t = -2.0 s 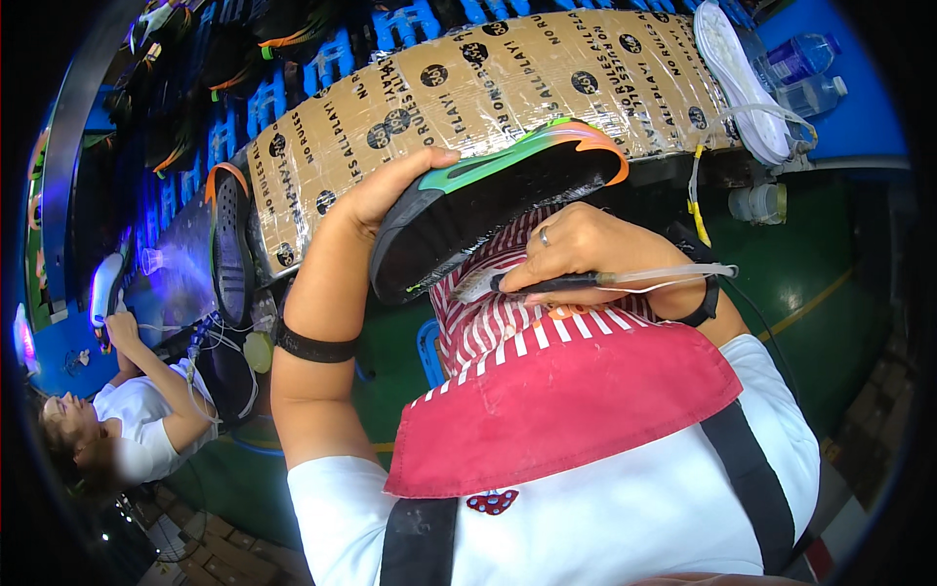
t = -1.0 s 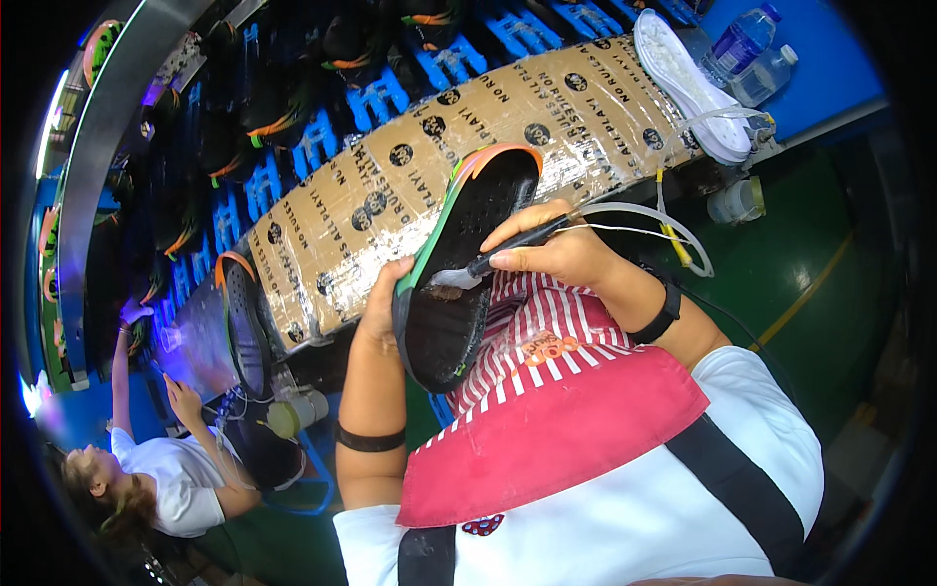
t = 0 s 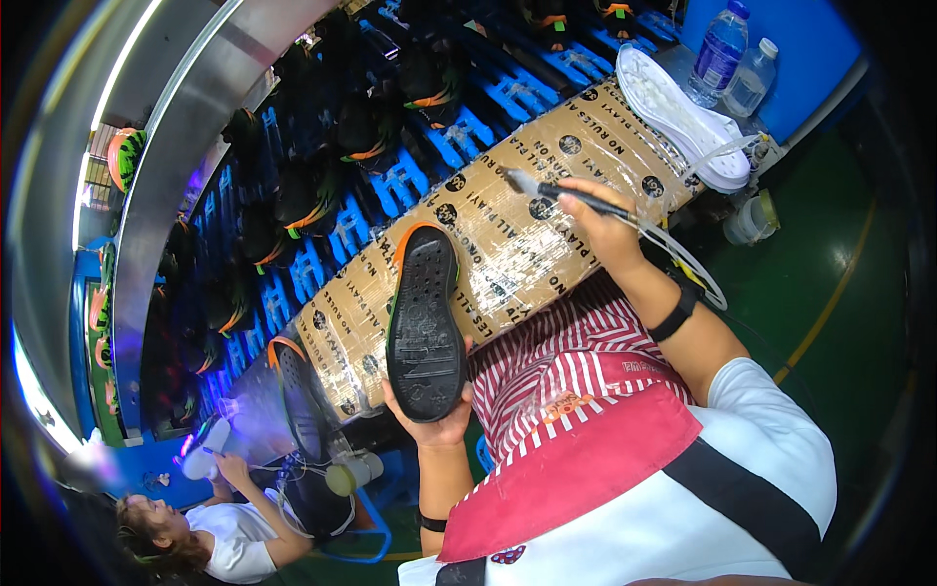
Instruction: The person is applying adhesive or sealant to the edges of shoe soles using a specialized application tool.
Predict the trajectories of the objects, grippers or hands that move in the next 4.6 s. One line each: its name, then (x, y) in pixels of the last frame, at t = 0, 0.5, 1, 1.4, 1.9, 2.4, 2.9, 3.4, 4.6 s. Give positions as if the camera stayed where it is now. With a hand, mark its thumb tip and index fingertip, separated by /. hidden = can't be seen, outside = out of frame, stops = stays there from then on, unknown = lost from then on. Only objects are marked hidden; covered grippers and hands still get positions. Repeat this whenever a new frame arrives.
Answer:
glue brush with feed tube: (571, 196) (570, 184) (572, 190) (572, 187) (575, 189) (570, 183) (582, 190) (521, 298) (475, 390)
black sole with green-orange trim: (426, 322) (174, 54) outside outside outside outside hidden hidden hidden
black sole with green-orange trim: (126, 157) (126, 157) (126, 157) (136, 134) (99, 200) (159, 232) (352, 324) (442, 307) (430, 314)
left hand: (381, 374)/(419, 326) (120, 152)/(181, 70) (123, 120)/(86, 150) (140, 146)/(115, 157) (60, 256)/(58, 243) (162, 271)/(179, 203) (341, 367)/(385, 312) (425, 335)/(468, 301) (430, 364)/(462, 322)
right hand: (562, 204)/(559, 190) (564, 184)/(558, 175) (562, 192)/(557, 183) (564, 190)/(558, 181) (565, 191)/(559, 182) (562, 186)/(555, 176) (578, 191)/(571, 177) (517, 308)/(506, 292) (484, 390)/(473, 378)

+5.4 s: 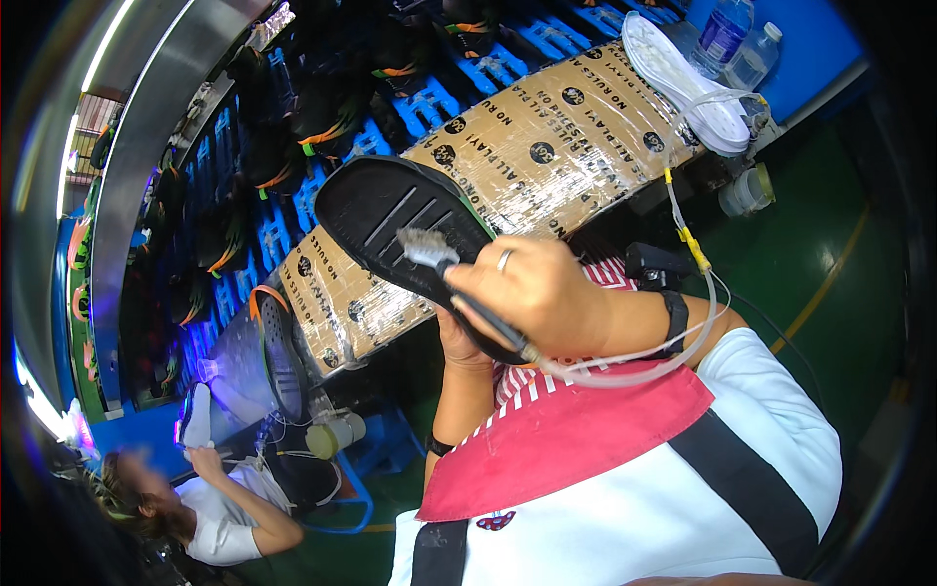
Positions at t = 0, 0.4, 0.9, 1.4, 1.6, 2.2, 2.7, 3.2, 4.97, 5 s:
glue brush with feed tube: (468, 290) (484, 294) (495, 303) (485, 329) (498, 356) (494, 336) (505, 355) (496, 344) (522, 259) (520, 258)
black sole with green-orange trim: (422, 252) (411, 266) (390, 267) (367, 268) (363, 273) (345, 273) (334, 266) (429, 237) (421, 282) (427, 280)
left hand: (425, 300)/(467, 254) (408, 309)/(445, 272) (390, 312)/(426, 262) (366, 311)/(403, 248) (363, 312)/(397, 251) (347, 328)/(389, 252) (344, 340)/(392, 258) (388, 292)/(420, 261) (374, 324)/(417, 275) (381, 322)/(425, 274)
right hand: (475, 304)/(463, 277) (480, 312)/(469, 287) (488, 315)/(480, 293) (486, 341)/(472, 319) (495, 371)/(479, 354) (494, 358)/(475, 341) (502, 372)/(480, 359) (501, 360)/(482, 349) (525, 272)/(509, 253) (523, 270)/(507, 251)

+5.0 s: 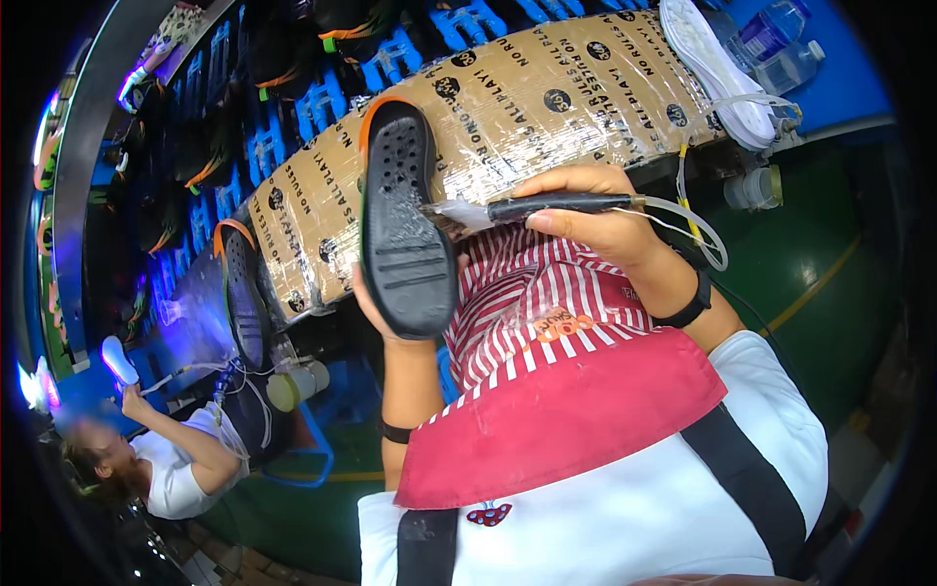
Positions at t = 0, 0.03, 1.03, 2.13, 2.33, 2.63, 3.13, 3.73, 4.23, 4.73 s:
glue brush with feed tube: (530, 207) (529, 205) (475, 158) (444, 221) (451, 253) (446, 264) (468, 302) (483, 306) (484, 292) (493, 304)
black sole with green-orange trim: (404, 220) (410, 218) (443, 213) (434, 199) (421, 197) (400, 180) (348, 187) (332, 168) (431, 172) (494, 216)
left hand: (347, 264)/(401, 212) (355, 262)/(409, 211) (402, 259)/(453, 214) (409, 237)/(456, 189) (406, 233)/(452, 184) (398, 232)/(441, 176) (350, 231)/(387, 166) (299, 266)/(368, 169) (331, 229)/(388, 174) (409, 192)/(440, 189)
right hand: (532, 222)/(515, 197) (531, 219)/(514, 194) (458, 164)/(461, 144) (441, 228)/(440, 204) (444, 263)/(437, 240) (442, 263)/(434, 241) (462, 313)/(447, 295) (481, 328)/(458, 307) (488, 319)/(465, 302) (501, 323)/(478, 309)

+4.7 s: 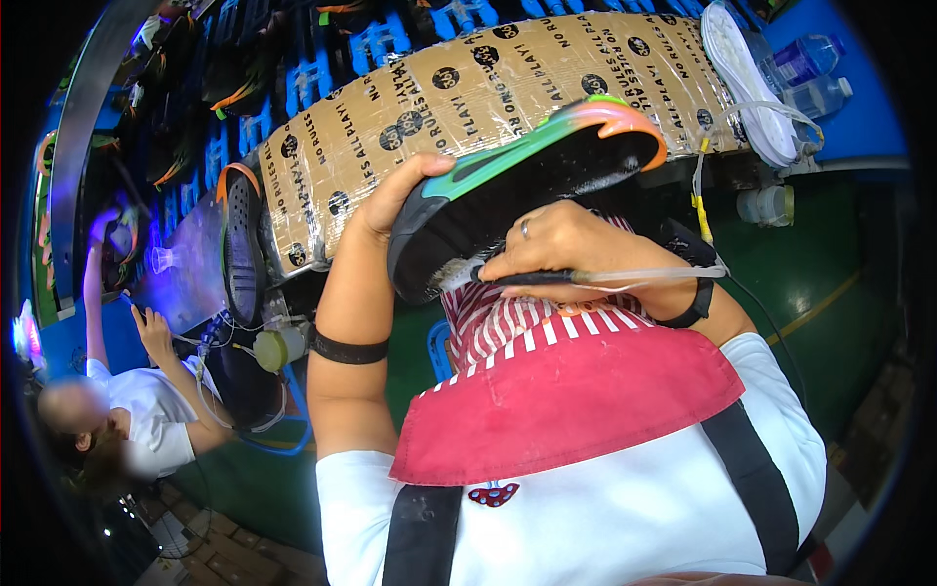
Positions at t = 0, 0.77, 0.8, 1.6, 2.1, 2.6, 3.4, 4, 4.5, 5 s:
glue brush with feed tube: (512, 277) (526, 276) (529, 278) (539, 216) (632, 106) (634, 85) (636, 95) (635, 97) (623, 97) (635, 107)
black sole with green-orange trim: (520, 190) (485, 209) (482, 208) (464, 185) (414, 195) (412, 174) outside hidden hidden hidden
left hand: (437, 153)/(467, 157) (428, 159)/(445, 171) (421, 162)/(440, 173) (393, 194)/(458, 171) (406, 244)/(430, 202) (353, 202)/(385, 165) (54, 217)/(68, 132) unknown
right hand: (518, 297)/(497, 280) (534, 290)/(516, 270) (537, 294)/(519, 276) (531, 231)/(524, 200) (651, 122)/(631, 97) (643, 87)/(632, 76) (634, 92)/(626, 84) (633, 93)/(623, 86) (623, 96)/(614, 89) (637, 106)/(629, 98)

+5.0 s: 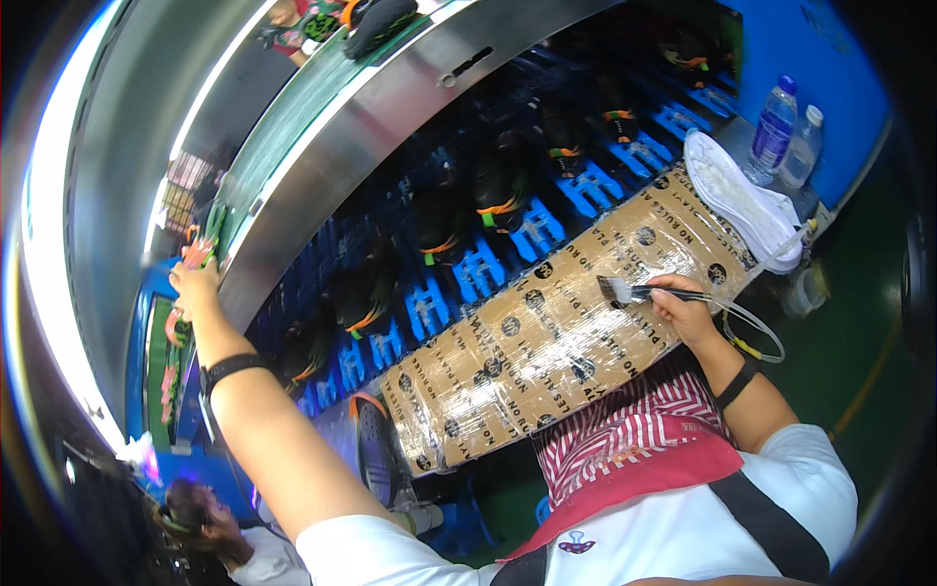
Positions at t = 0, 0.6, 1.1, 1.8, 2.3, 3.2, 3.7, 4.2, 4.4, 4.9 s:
glue brush with feed tube: (651, 293) (643, 292) (640, 287) (634, 331) (575, 398) (572, 451) (578, 465) (563, 467) (573, 441) (568, 465)
black sole with green-orange trim: (198, 252) (196, 305) (266, 341) (516, 380) (551, 383) (516, 386) (496, 384) (502, 385) (498, 395) (477, 401)
left hand: (209, 261)/(176, 263) (146, 340)/(133, 326) (266, 352)/(272, 302) (505, 406)/(548, 378) (538, 415)/(575, 381) (510, 427)/(547, 391) (501, 427)/(544, 383) (507, 422)/(544, 386) (496, 429)/(530, 395) (479, 429)/(514, 385)
right hand: (652, 293)/(646, 285) (646, 295)/(639, 288) (642, 288)/(635, 278) (635, 333)/(626, 321) (577, 404)/(573, 391) (576, 453)/(565, 444) (575, 466)/(567, 456) (560, 470)/(551, 456) (569, 452)/(562, 437) (567, 473)/(556, 460)

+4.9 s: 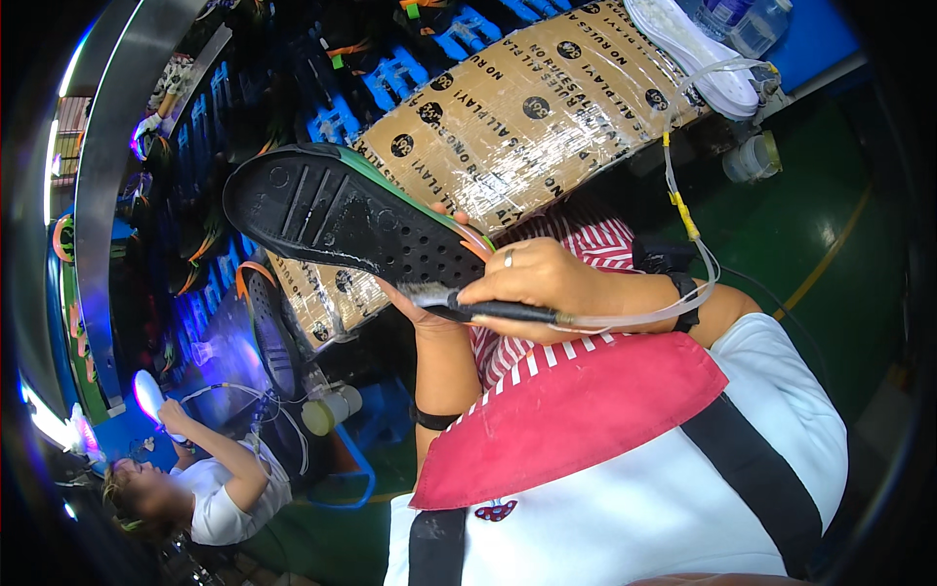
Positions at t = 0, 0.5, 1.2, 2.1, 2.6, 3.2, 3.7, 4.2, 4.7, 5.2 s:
glue brush with feed tube: (486, 306) (507, 317) (514, 326) (510, 302) (517, 308) (520, 210) (502, 211) (465, 163) (460, 163) (438, 225)
black sole with green-orange trim: (359, 229) (333, 239) (364, 206) (489, 217) (490, 224) (387, 232) (421, 225) hidden hidden hidden
left hand: (366, 269)/(407, 206) (341, 284)/(379, 214) (346, 263)/(394, 222) (443, 220)/(471, 230) (439, 218)/(464, 234) (346, 277)/(382, 224) (384, 275)/(428, 224) unknown
right hand: (486, 319)/(468, 297) (505, 339)/(482, 325) (517, 350)/(490, 337) (521, 331)/(495, 318) (523, 325)/(500, 315) (524, 223)/(505, 201) (491, 223)/(477, 207) (453, 163)/(457, 144) (452, 174)/(453, 153) (447, 235)/(449, 216)

